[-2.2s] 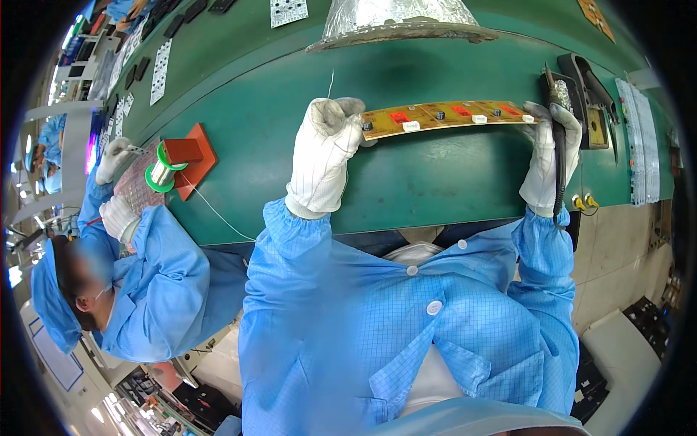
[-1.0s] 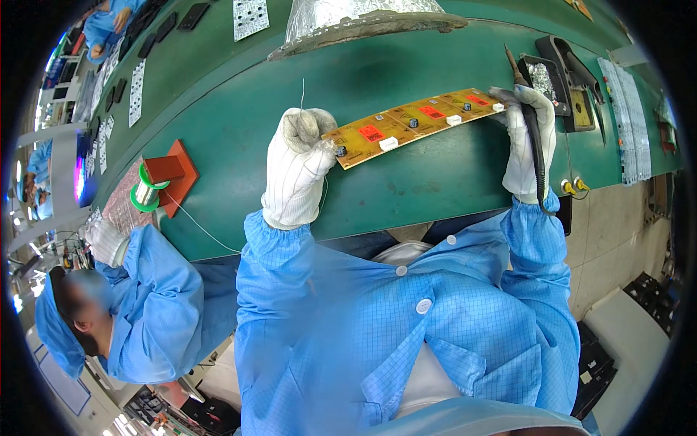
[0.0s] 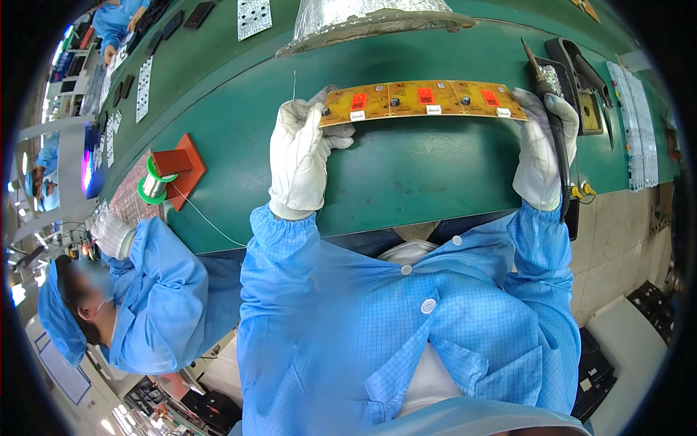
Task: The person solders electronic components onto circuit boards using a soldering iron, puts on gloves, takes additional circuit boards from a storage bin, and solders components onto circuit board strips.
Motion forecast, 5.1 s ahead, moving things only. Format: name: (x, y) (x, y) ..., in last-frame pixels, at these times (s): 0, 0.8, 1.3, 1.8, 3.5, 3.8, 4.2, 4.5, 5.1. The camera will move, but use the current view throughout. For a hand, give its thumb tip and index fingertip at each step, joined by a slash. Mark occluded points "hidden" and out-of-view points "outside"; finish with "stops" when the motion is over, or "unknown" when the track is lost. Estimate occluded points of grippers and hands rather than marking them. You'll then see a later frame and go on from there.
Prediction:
white and yellow circuit board strip: (423, 99) (425, 136) (249, 141) outside hidden hidden hidden outside outside
black soldering iron: (548, 96) (504, 114) (621, 115) (593, 82) stops
thin solder wire: (294, 94) (275, 105) (229, 149) (203, 179) (247, 89) (249, 84) (252, 82) (251, 87) (250, 93)
white work glove: hidden hidden hidden hidden (280, 154) (307, 144) stops
left hand: (316, 104)/(317, 106) (297, 116)/(301, 113) (186, 181)/(184, 177) (255, 23)/(245, 25) (251, 104)/(252, 110) (252, 92)/(254, 102) (254, 90)/(251, 98) (254, 94)/(252, 102) (253, 93)/(251, 104)
right hand: (532, 118)/(545, 99) (499, 115)/(506, 95) (618, 111)/(619, 103) (549, 139)/(552, 116) unknown

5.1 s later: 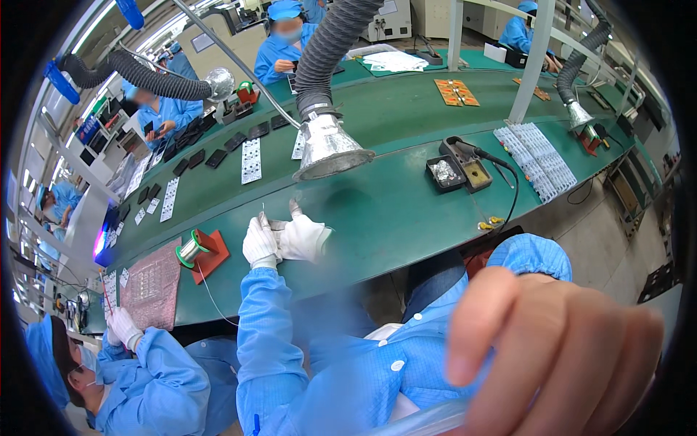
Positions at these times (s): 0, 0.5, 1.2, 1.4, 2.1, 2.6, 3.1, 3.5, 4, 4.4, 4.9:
thin solder wire: (264, 211) (264, 204) (229, 318) (237, 311) (262, 319) (308, 298) (323, 288) (330, 267) (323, 272) (332, 260) (414, 309)
white work glove: (302, 237) (302, 237) (302, 237) (300, 225) (337, 242) (386, 222) (438, 177) (426, 177) (440, 181) (407, 196) hidden
left hand: (266, 211)/(262, 221) (264, 211)/(262, 216) (336, 241)/(315, 229) (324, 228)/(315, 224) (369, 259)/(365, 251) (392, 247)/(384, 249) (425, 222)/(419, 216) (428, 213)/(422, 205) (411, 220)/(405, 210) (430, 250)/(427, 226) (432, 268)/(433, 255)

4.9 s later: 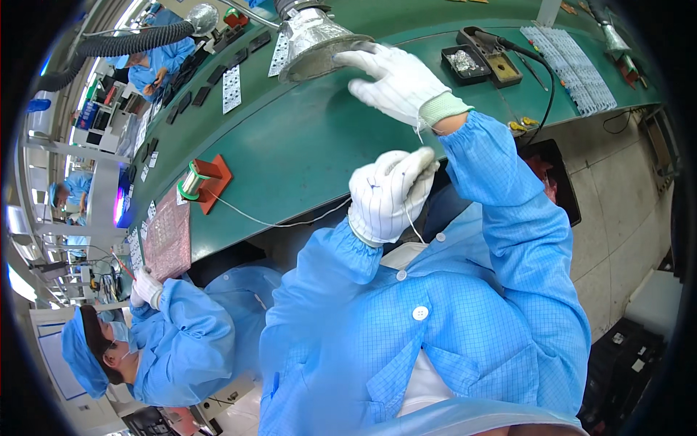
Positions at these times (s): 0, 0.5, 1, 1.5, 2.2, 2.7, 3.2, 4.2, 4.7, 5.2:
white and yellow circuit board strip: outside outside outside outside outside outside outside (462, 3) (396, 108) (376, 129)
black soldering iron: (495, 40) (495, 40) (495, 40) (495, 40) (495, 40) (495, 40) (495, 40) (495, 40) (495, 40) (515, 47)
thin solder wire: (412, 213) (434, 179) (286, 218) (279, 222) (281, 215) (419, 189) (219, 196) (236, 224) (340, 107) (333, 119)
left hand: (432, 164)/(429, 148) (426, 145)/(428, 127) (396, 135)/(395, 128) (426, 162)/(418, 153) (396, 133)/(391, 127) (422, 174)/(412, 165) (365, 126)/(358, 126) (375, 119)/(367, 123) (357, 119)/(331, 122) (352, 131)/(322, 130)
right hand: (361, 84)/(341, 57) (352, 85)/(354, 51) (434, 28)/(387, 2) (437, 21)/(361, 10) (445, 30)/(390, 15) (443, 20)/outside outside outside (427, 119)/(429, 104) (530, 69)/(530, 51)

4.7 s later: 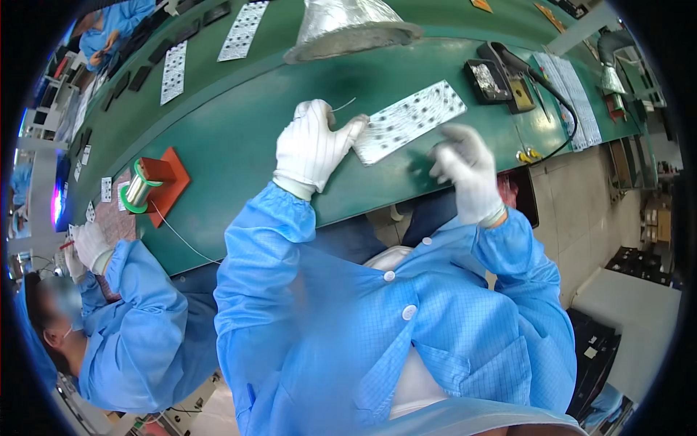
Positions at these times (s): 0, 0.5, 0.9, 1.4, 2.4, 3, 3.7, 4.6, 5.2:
white and yellow circuit board strip: (409, 122) (377, 139) (378, 140) (387, 123) (373, 123) (376, 124) (376, 126) (366, 123) (405, 120)
black soldering iron: (516, 63) (526, 74) (552, 107) (478, 103) (449, 116) (466, 111) (502, 101) (449, 108) (411, 96)
thin solder wire: (341, 107) (326, 119) (325, 122) (404, 113) (401, 106) (409, 110) (345, 139) (302, 122) (338, 131)
left hand: (362, 126)/(325, 123) (347, 137)/(311, 132) (343, 138)/(311, 135) (395, 122)/(388, 114) (396, 113)/(388, 111) (399, 118)/(393, 114) (333, 145)/(331, 143) (292, 135)/(288, 137) (325, 144)/(322, 142)
right hand: (448, 145)/(445, 124) (536, 101)/(540, 85) (557, 120)/(560, 113) (474, 119)/(482, 105) (445, 131)/(453, 120) (466, 122)/(473, 114) (499, 111)/(501, 102) (455, 115)/(458, 105) (425, 103)/(419, 94)

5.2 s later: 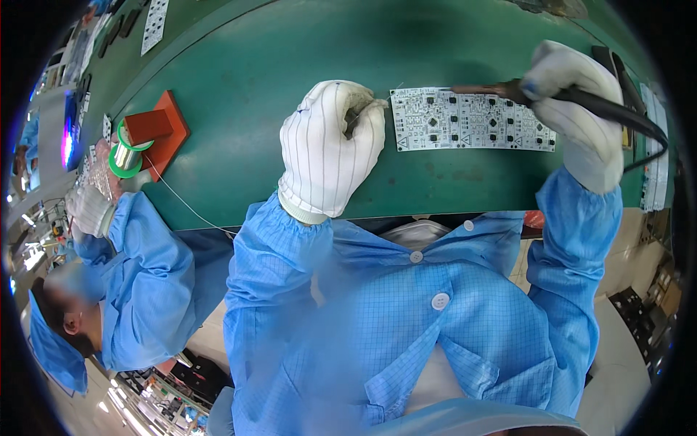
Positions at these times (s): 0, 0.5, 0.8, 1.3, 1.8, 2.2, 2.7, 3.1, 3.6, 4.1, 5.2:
white and yellow circuit board strip: (479, 120) (479, 120) (479, 120) (479, 120) (479, 120) (479, 120) (501, 125) (509, 119) (500, 129) (493, 124) (468, 115)
black soldering iron: (528, 92) (533, 91) (542, 90) (525, 82) (530, 66) (619, 158) (598, 145) (608, 138) (598, 131) (600, 130) (579, 128)
thin solder wire: (393, 93) (430, 113) (441, 112) (419, 103) (385, 80) (390, 88) (362, 61) (334, 48) (359, 57) (359, 56) (315, 53)
left hand: (370, 108)/(364, 106) (402, 128)/(401, 122) (412, 129)/(411, 122) (396, 119)/(395, 114) (364, 103)/(361, 98) (368, 104)/(359, 104) (397, 104)/(369, 106) (355, 104)/(334, 88) (359, 117)/(344, 114) (360, 115)/(348, 99) (343, 94)/(336, 99)
right hand: (543, 108)/(538, 89) (545, 95)/(541, 84) (555, 99)/(551, 95) (542, 90)/(536, 77) (543, 82)/(536, 65) (614, 168)/(624, 158) (584, 143)/(591, 130) (577, 144)/(598, 131) (570, 139)/(588, 122) (571, 137)/(590, 122) (559, 138)/(566, 125)

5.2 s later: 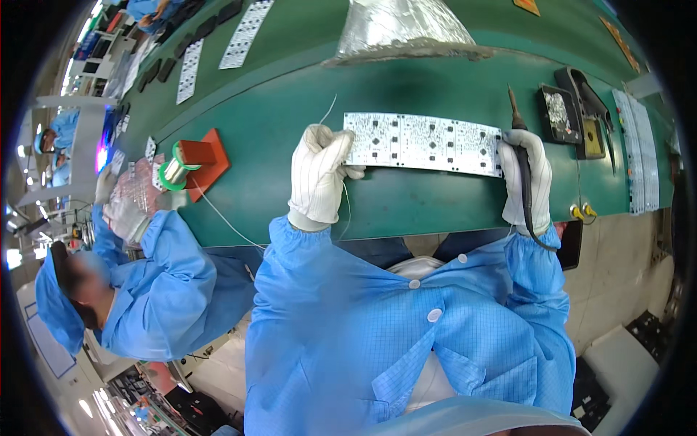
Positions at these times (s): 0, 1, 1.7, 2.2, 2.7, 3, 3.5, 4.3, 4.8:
white and yellow circuit board strip: (425, 143) (324, 12) (328, 3) (328, 3) (328, 3) (328, 3) hidden hidden hidden
white and yellow circuit board strip: (527, 5) (527, 5) outside (552, 5) (483, 166) (423, 163) (427, 156) (430, 156) (431, 161)
black soldering iron: (519, 136) (515, 128) (516, 13) hidden (570, 132) (522, 126) (534, 145) (537, 150) (543, 147)
thin solder wire: (328, 110) (345, 134) (344, 114) (348, 109) (322, 131) (248, 235) (443, 162) (450, 171) (415, 192)
left hand: (344, 136)/(341, 142) (319, 38)/(311, 41) (322, 35)/(312, 42) (326, 30)/(313, 35) (299, 47)/(305, 58) (368, 192)/(371, 193) (431, 167)/(427, 163) (434, 175)/(431, 170) (403, 199)/(401, 193)
right hand: (505, 148)/(509, 138) (508, 131)/(510, 119) (515, 3)/outside unknown

